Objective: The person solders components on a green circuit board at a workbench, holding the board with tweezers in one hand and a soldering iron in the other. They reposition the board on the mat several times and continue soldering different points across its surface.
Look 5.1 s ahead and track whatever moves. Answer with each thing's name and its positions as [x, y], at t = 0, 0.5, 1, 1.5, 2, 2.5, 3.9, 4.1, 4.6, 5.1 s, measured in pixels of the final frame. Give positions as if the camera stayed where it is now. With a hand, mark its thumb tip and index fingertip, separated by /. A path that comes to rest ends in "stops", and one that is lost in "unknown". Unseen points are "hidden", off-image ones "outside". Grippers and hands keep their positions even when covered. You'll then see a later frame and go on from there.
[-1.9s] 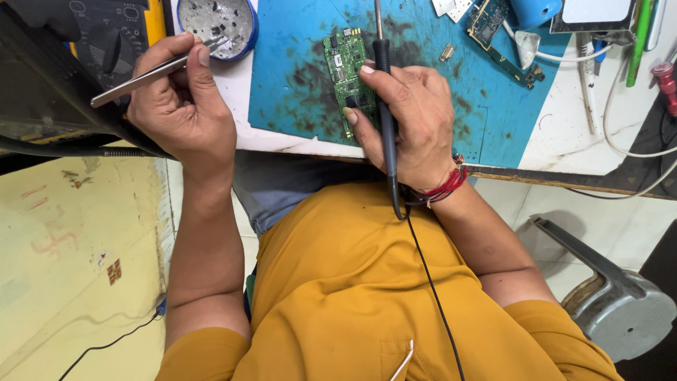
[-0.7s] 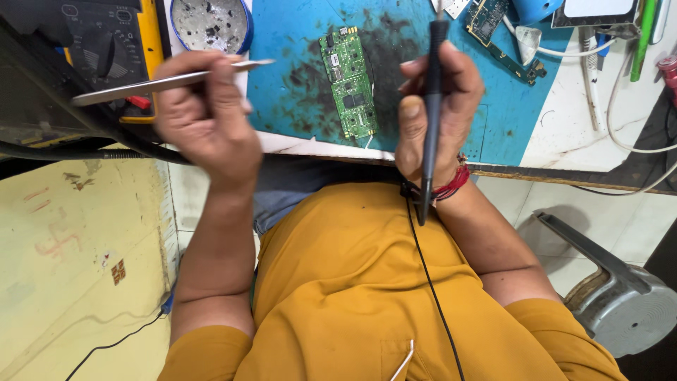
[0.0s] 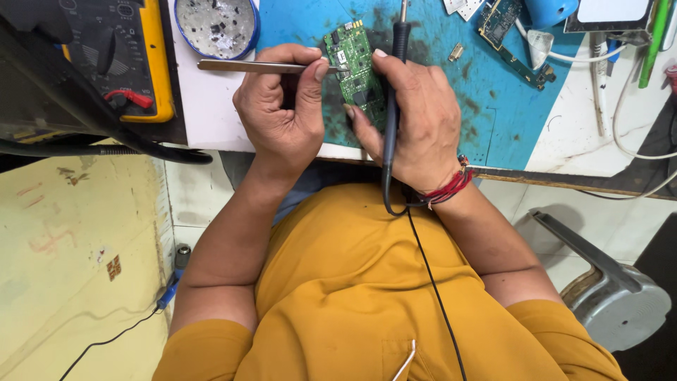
metal tweezers: [271, 68] [274, 59] [274, 59] [278, 58] [291, 58] [292, 56] [287, 57] [286, 56] [303, 54] [310, 54]
dark grey soldering iron: [394, 101] [438, 106] [387, 95] [385, 92] [432, 131] [440, 146] [399, 107] [409, 112] [463, 116] [459, 117]
green circuit board: [354, 74] [357, 74] [355, 74] [355, 65] [358, 65] [358, 65] [375, 67] stops
left hand: [322, 63]/[313, 57] [325, 59]/[314, 51] [324, 59]/[315, 54] [326, 59]/[317, 54] [334, 58]/[325, 55] [335, 58]/[326, 58] [324, 55]/[317, 50] [330, 57]/[321, 51] [344, 58]/[335, 53] [350, 61]/[341, 56]
right hand: [355, 108]/[381, 52] [411, 95]/[429, 62] [352, 110]/[373, 58] [370, 96]/[368, 54] [393, 107]/[403, 84] [393, 108]/[395, 108] [359, 99]/[393, 66] [372, 105]/[409, 70] [420, 82]/[420, 84] [411, 82]/[416, 87]

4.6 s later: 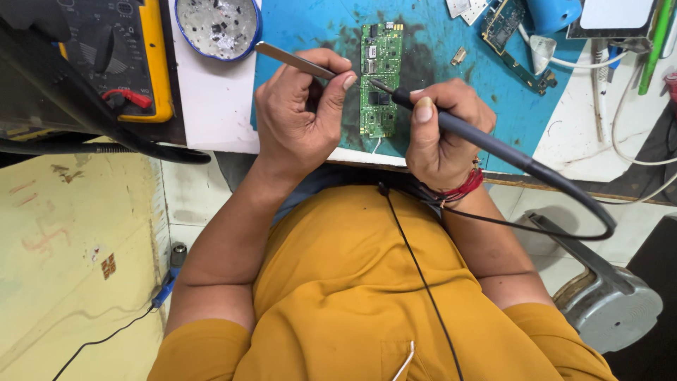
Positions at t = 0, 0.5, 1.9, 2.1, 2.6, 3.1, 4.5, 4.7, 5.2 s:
metal tweezers: [309, 67] [316, 66] [317, 69] [319, 69] [321, 68] [322, 70] [280, 69] [295, 70] [318, 76]
dark grey soldering iron: [465, 130] [462, 130] [465, 130] [465, 143] [456, 135] [456, 137] [407, 108] [420, 112] [471, 134]
green circuit board: [381, 80] [381, 80] [381, 80] [381, 80] [381, 80] [381, 80] [368, 77] [365, 89] [368, 86]
left hand: [350, 71]/[341, 66] [355, 74]/[347, 69] [356, 75]/[347, 70] [359, 77]/[348, 71] [361, 77]/[352, 71] [361, 77]/[352, 71] [330, 66]/[320, 60] [341, 69]/[331, 66] [358, 75]/[349, 68]
right hand: [424, 96]/[424, 97] [415, 96]/[420, 100] [418, 102]/[433, 89] [420, 106]/[428, 104] [412, 101]/[419, 101] [410, 101]/[418, 103] [383, 101]/[392, 71] [381, 102]/[408, 69] [427, 98]/[434, 91]

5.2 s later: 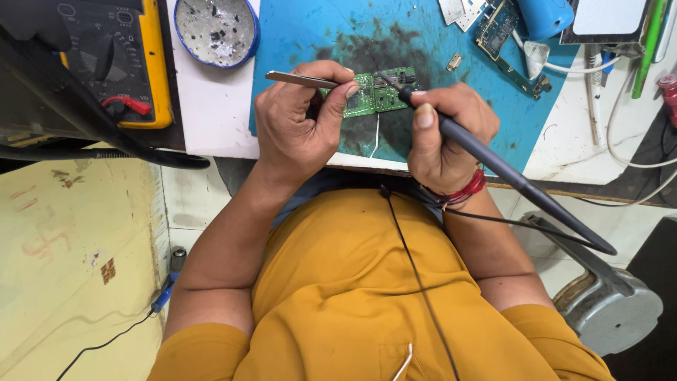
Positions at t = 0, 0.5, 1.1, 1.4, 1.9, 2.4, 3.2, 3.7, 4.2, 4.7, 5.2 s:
dark grey soldering iron: [465, 140] [460, 132] [459, 132] [458, 132] [468, 145] [458, 141] [457, 144] [453, 144] stops
right hand: [421, 104]/[429, 97] [410, 96]/[414, 98] [408, 98]/[415, 100] [408, 97]/[415, 99] [418, 111]/[429, 104] [408, 107]/[418, 105] [408, 109]/[418, 109] [409, 108]/[421, 114] stops

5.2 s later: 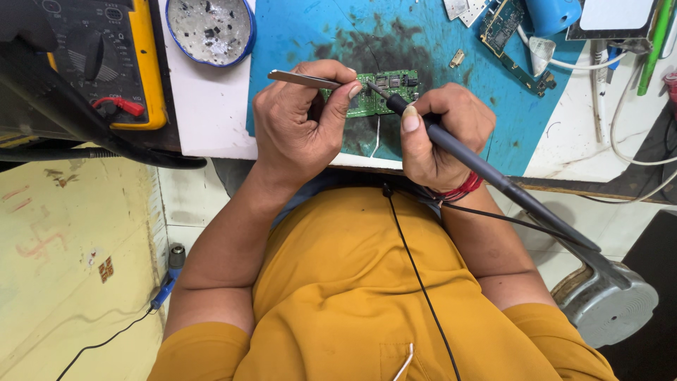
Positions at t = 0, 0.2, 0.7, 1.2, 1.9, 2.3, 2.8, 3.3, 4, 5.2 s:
dark grey soldering iron: [453, 146] [453, 146] [456, 148] [453, 146] [409, 107] [401, 114] [478, 146] [471, 145] [468, 150] [475, 148]
right hand: [407, 107]/[421, 113] [408, 107]/[420, 112] [409, 108]/[421, 114] [408, 108]/[420, 113] [388, 110]/[400, 66] [367, 111]/[398, 67] [432, 111]/[437, 109] [421, 109]/[428, 113] [420, 110]/[426, 114] [427, 111]/[434, 112]

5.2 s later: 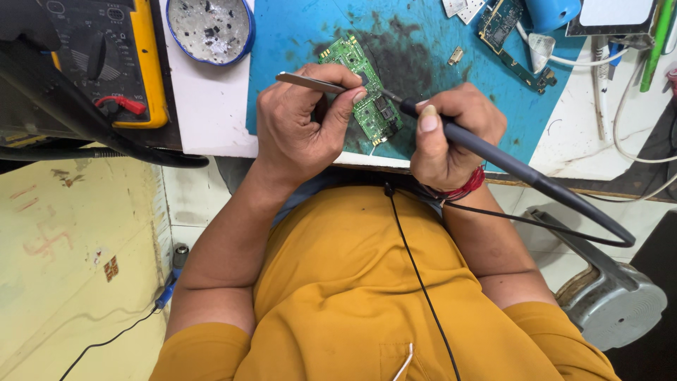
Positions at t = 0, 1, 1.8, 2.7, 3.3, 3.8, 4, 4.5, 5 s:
metal tweezers: [322, 86] [329, 90] [330, 95] stops
dark grey soldering iron: [475, 144] [475, 135] [475, 141] [474, 135] [486, 111] [480, 109] [478, 112] [473, 109] [472, 109]
left hand: [363, 88]/[353, 83] [367, 91]/[358, 84] [370, 93]/[361, 86] stops
right hand: [427, 107]/[433, 108] [426, 99]/[430, 105] [429, 102]/[435, 104] [429, 98]/[433, 101] [431, 78]/[436, 89] [423, 75]/[431, 89] [423, 75]/[432, 89] [419, 73]/[428, 88] [415, 74]/[427, 89]

